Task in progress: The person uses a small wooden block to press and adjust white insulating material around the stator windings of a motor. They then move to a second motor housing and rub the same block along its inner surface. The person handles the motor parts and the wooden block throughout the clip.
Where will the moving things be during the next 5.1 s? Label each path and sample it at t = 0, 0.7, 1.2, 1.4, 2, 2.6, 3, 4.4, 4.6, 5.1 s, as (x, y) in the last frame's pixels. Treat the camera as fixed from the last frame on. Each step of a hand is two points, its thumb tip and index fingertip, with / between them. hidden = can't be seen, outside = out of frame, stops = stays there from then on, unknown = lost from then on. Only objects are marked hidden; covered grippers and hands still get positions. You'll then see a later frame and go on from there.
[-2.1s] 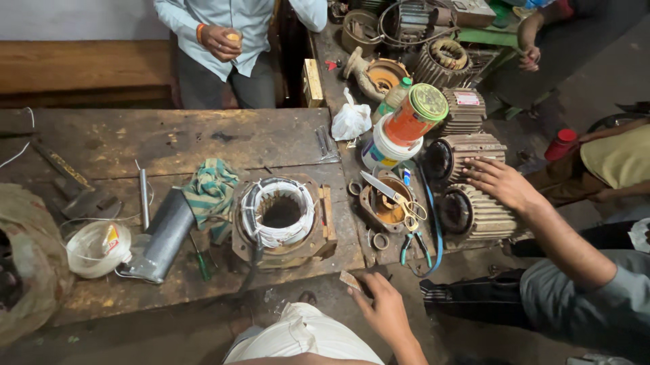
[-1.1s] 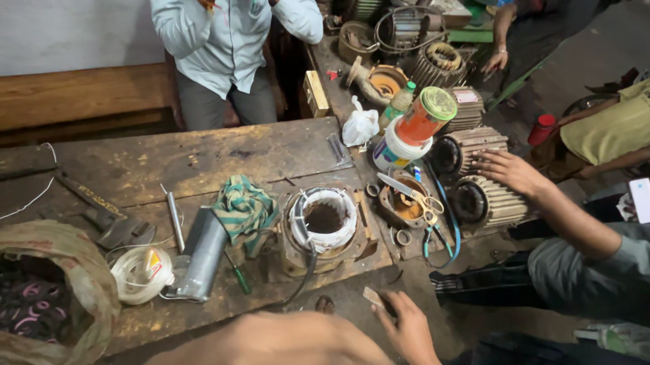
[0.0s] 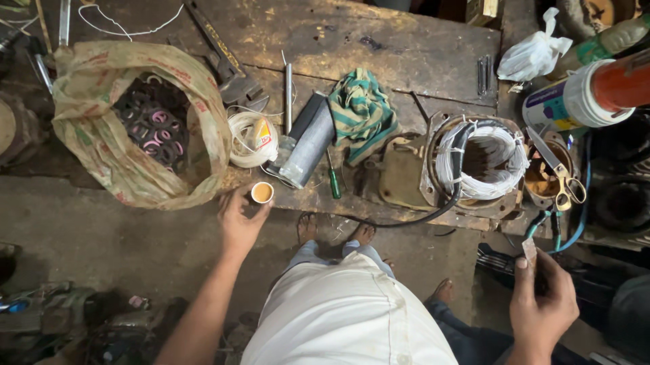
small flat wooden block: (529, 251) (508, 215) (485, 204) (487, 204) (509, 228) (505, 223) (487, 205) (491, 182) stops
motor stator with white windings: (477, 164) (477, 164) (477, 164) (477, 164) (461, 155) (471, 154) (476, 154) stops
left hand: (270, 202)/(254, 185) (264, 211)/(235, 194) (402, 231)/(410, 215) (447, 224)/(459, 198) (471, 200)/(489, 162) (445, 214)/(472, 199) (450, 214)/(456, 205) stops
right hand: (525, 261)/(537, 259) (514, 238)/(525, 222) (479, 227)/(493, 210) (478, 228)/(494, 210) (502, 251)/(516, 236) (498, 246)/(513, 230) (479, 228)/(494, 212) (474, 214)/(495, 188) (474, 216)/(493, 193) (477, 209)/(495, 189)

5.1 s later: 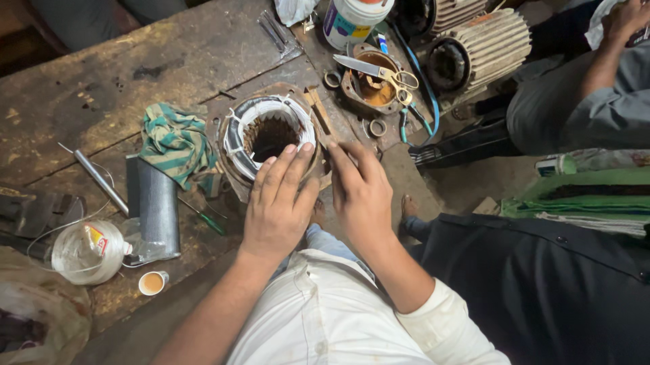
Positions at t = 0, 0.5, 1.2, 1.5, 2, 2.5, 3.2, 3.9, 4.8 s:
small flat wooden block: (327, 142) (330, 147) (325, 130) (340, 164) (336, 152) (332, 140) (336, 161) (325, 128) hidden
left hand: (312, 188)/(315, 174) (310, 187)/(311, 179) (311, 183)/(312, 172) (312, 182)/(311, 172) (314, 181)/(311, 175) (315, 182)/(312, 171) (313, 184)/(312, 175) (316, 186)/(312, 173) (218, 281)/(203, 279)
right hand: (334, 168)/(331, 144) (338, 175)/(341, 148) (343, 139)/(335, 125) (352, 177)/(345, 162) (339, 178)/(333, 162) (342, 153)/(343, 133) (338, 178)/(341, 157) (329, 140)/(331, 122) (380, 152)/(380, 131)

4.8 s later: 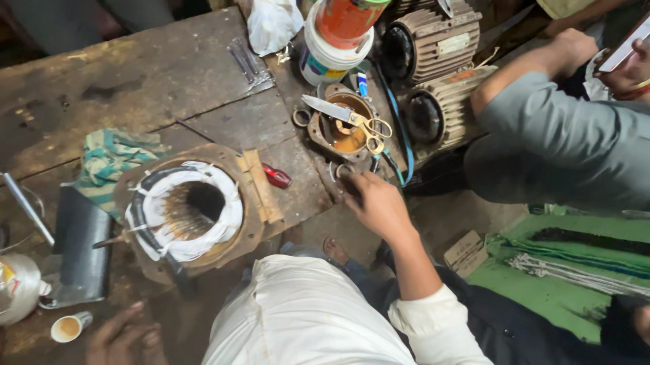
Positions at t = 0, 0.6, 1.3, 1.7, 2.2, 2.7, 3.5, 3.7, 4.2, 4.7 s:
small flat wooden block: hidden hidden hidden (323, 158) (346, 145) (327, 233) (323, 199) (318, 189) hidden hidden
rusty round motor end cover: (342, 125) (342, 125) (342, 125) (344, 124) (347, 117) (330, 179) stops
brass-handled scissors: (351, 118) (343, 113) (389, 111) (391, 133) stops
left hand: (154, 319)/(137, 316) (192, 327)/(184, 326) (204, 337)/(194, 337) (206, 332)/(196, 331) (204, 324)/(196, 318) (315, 292)/(314, 277) (323, 216)/(288, 177) (316, 210)/(287, 181) (305, 195)/(292, 183) (306, 196)/(293, 185)
right hand: (345, 197)/(348, 175) (314, 118)/(328, 107) (372, 104)/(380, 96) (334, 161)/(334, 146) (360, 154)/(351, 140) (333, 224)/(331, 213) (332, 212)/(331, 190) (324, 212)/(319, 186) (323, 211)/(314, 185) (322, 212)/(311, 184)

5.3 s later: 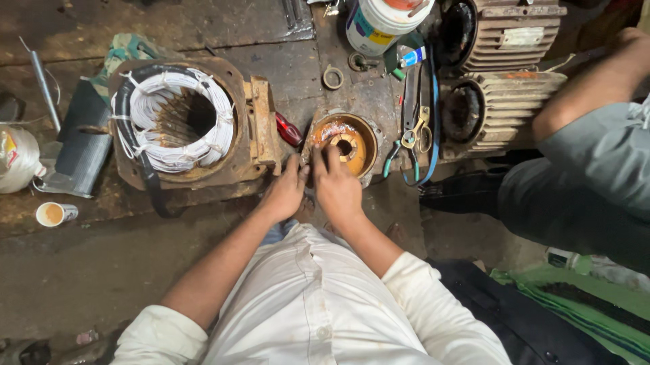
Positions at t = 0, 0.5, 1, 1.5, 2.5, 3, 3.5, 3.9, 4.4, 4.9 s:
left hand: (312, 159)/(304, 151) (314, 160)/(306, 153) (317, 155)/(307, 145) (324, 168)/(313, 168) (316, 186)/(320, 169) (316, 186)/(320, 164) (316, 184)/(320, 164) (314, 189)/(309, 170) (330, 191)/(335, 180) (341, 204)/(327, 142)
right hand: (320, 174)/(318, 146) (331, 186)/(321, 164) (337, 181)/(321, 160) (328, 178)/(327, 159) (320, 172)/(320, 150) (318, 177)/(316, 149) (319, 169)/(318, 147) (321, 167)/(319, 149) (375, 140)/(383, 128) (374, 155)/(381, 136)

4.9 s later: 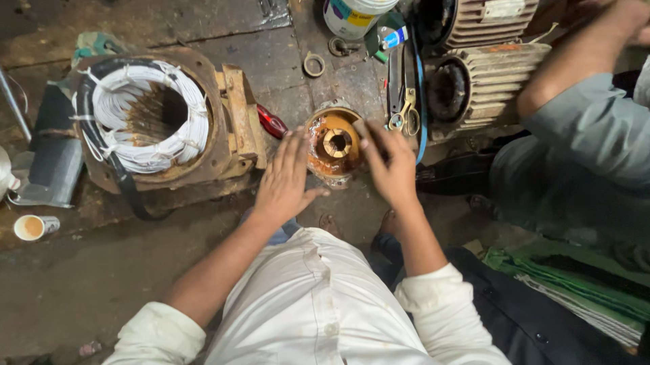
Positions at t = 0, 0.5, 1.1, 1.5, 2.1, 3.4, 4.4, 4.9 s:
small flat wooden block: (361, 129) hidden hidden hidden hidden hidden (364, 166) (422, 236)
rusty round motor end cover: (336, 143) (337, 141) (336, 139) (337, 138) (337, 140) (324, 139) (322, 130) (326, 128)
small blue and white tube: (394, 39) (394, 39) (394, 39) (394, 39) (394, 39) (391, 33) (366, 136) (445, 209)
left hand: (333, 195)/(313, 132) (326, 180)/(293, 113) (330, 178)/(294, 115) (329, 176)/(296, 117) (325, 174)/(295, 120) (306, 164)/(284, 149) (301, 156)/(303, 147) (300, 163)/(296, 159)
right hand: (362, 142)/(368, 123) (324, 182)/(324, 157) (322, 174)/(321, 146) (325, 171)/(321, 140) (322, 168)/(320, 140) (385, 28)/(396, 26) (358, 162)/(368, 151) (420, 221)/(434, 223)

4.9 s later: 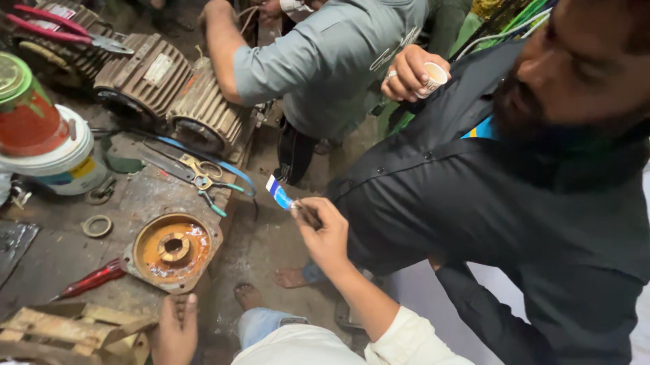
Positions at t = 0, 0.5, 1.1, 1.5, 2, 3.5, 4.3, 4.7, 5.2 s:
small flat wooden block: (308, 216) (322, 207) (320, 207) hidden hidden hidden hidden hidden (185, 218)
rusty round motor end cover: (173, 250) (173, 250) (173, 250) (173, 250) (184, 248) (187, 244) (188, 242) (183, 247) (187, 250)
small blue and white tube: (280, 195) (292, 191) (288, 193) (303, 172) stops
left hand: (196, 289)/(191, 291) (199, 297)/(192, 298) (200, 299)/(194, 299) (200, 298)/(194, 298) (192, 280)/(195, 279) (200, 290)/(188, 280) (201, 288)/(189, 277) (201, 277)/(195, 282) (206, 278)/(193, 290)
right hand: (296, 211)/(301, 203) (318, 207)/(319, 194) (315, 209)/(315, 197) (319, 234)/(311, 209) (221, 279)/(209, 260) (189, 274)/(162, 254) (191, 270)/(162, 253) (233, 260)/(212, 252) (201, 223)/(190, 211)

